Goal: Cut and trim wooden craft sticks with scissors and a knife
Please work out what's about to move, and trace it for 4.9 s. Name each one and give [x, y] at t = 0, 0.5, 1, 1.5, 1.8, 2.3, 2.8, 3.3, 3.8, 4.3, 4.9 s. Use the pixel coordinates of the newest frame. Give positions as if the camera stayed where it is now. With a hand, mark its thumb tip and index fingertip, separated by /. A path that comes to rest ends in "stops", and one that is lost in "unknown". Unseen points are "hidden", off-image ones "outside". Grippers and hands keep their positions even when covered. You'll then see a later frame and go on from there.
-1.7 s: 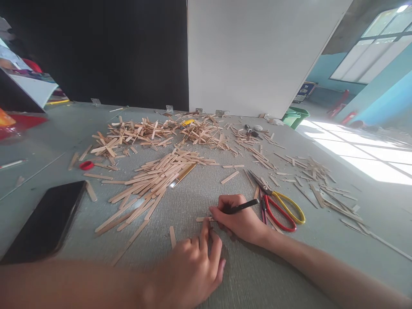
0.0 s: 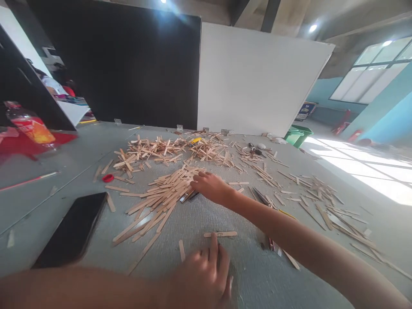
black pen: [194, 195] [208, 192] stops
slim metal utility knife: [187, 195] [207, 178] [259, 213] [258, 226] [260, 212] [255, 210] [259, 209] [253, 222] stops
marked wooden craft stick: [220, 234] [227, 235] stops
left hand: [225, 275]/[221, 249] [232, 274]/[227, 246] [233, 275]/[230, 246] [231, 274]/[233, 245] stops
right hand: [199, 185]/[196, 189] [211, 179]/[209, 183] [239, 204]/[238, 223] [230, 222]/[237, 237] [236, 211]/[241, 221] [249, 204]/[240, 224] [255, 202]/[242, 218] [231, 225]/[231, 234] stops

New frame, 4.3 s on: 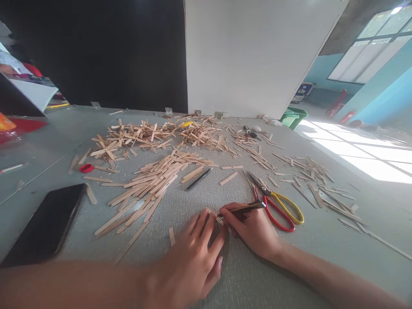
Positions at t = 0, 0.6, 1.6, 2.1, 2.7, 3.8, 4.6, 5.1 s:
left hand: [223, 258]/[224, 228] [221, 258]/[224, 228] [217, 265]/[228, 235] [219, 272]/[228, 239] [220, 274]/[230, 239] stops
right hand: [223, 211]/[220, 219] [222, 209]/[220, 219] [220, 212]/[215, 221] [221, 212]/[225, 229] [223, 213]/[230, 231] [223, 213]/[219, 224] [222, 214]/[218, 223] [221, 213]/[220, 226]

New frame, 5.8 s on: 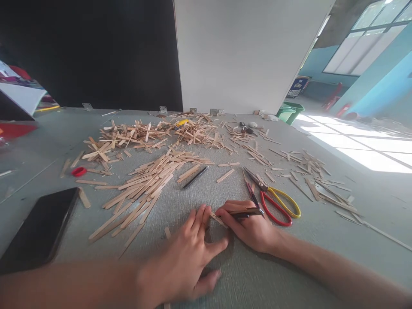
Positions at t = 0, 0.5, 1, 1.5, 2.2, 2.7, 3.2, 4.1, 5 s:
right hand: [219, 212]/[226, 230] [221, 212]/[228, 229] [219, 211]/[213, 220] [218, 211]/[212, 219] [217, 211]/[210, 219] stops

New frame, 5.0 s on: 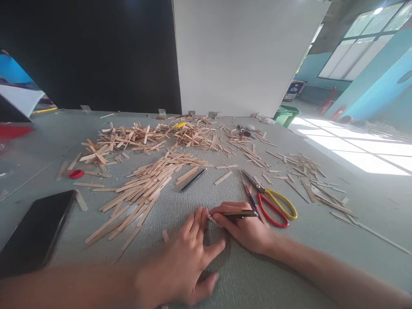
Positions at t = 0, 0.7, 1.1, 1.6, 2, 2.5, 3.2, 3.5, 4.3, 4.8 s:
right hand: [214, 215]/[207, 219] [214, 215]/[207, 219] [214, 215]/[207, 219] [214, 215]/[206, 219] [214, 214]/[207, 218] [214, 214]/[207, 219] [213, 214]/[209, 223] [215, 213]/[212, 224] [217, 215]/[217, 230] [217, 214]/[220, 230]

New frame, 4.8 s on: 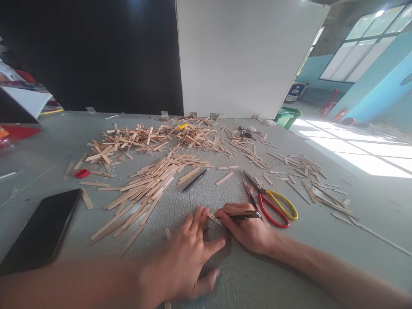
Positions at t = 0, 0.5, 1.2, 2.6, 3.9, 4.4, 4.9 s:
slim metal utility knife: [239, 215] [240, 213] [248, 206] [240, 208] stops
marked wooden craft stick: [216, 220] [217, 218] [217, 212] stops
left hand: [220, 272]/[221, 239] [211, 266]/[222, 234] [217, 264]/[222, 231] [211, 258]/[223, 223] [210, 259]/[223, 220] [210, 258]/[227, 218] [209, 260]/[229, 219]
right hand: [219, 213]/[222, 229] [221, 211]/[222, 225] [227, 201]/[223, 209] [223, 205]/[216, 210] [222, 204]/[218, 211] [223, 204]/[217, 211] [223, 204]/[219, 216]

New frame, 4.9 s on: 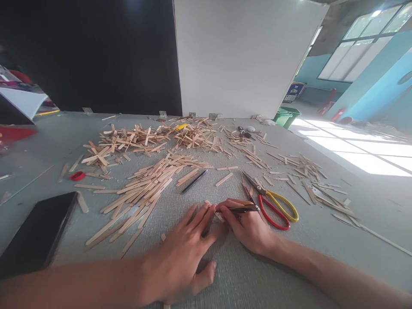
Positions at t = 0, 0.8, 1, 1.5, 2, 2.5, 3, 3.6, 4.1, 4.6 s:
slim metal utility knife: [238, 209] [240, 217] [239, 215] [240, 215] [242, 217] [243, 214] [242, 213] [241, 213] [249, 232] [237, 213]
marked wooden craft stick: [216, 214] [218, 216] [218, 216] [217, 217] [217, 216] [219, 215] [216, 214] [216, 213] [212, 198] [202, 195]
left hand: [208, 264]/[229, 222] [209, 267]/[227, 225] [207, 266]/[228, 226] [207, 265]/[228, 226] [208, 270]/[227, 226] [208, 217]/[217, 210] [209, 207]/[182, 229] [197, 197]/[203, 195] [213, 210]/[215, 197] [205, 198]/[207, 192]
right hand: [223, 207]/[218, 218] [223, 212]/[220, 225] [223, 211]/[225, 227] [224, 212]/[223, 227] [225, 213]/[220, 223] [225, 211]/[222, 222] [224, 211]/[222, 223] [223, 212]/[220, 223] [226, 224]/[215, 209] [228, 217]/[216, 207]

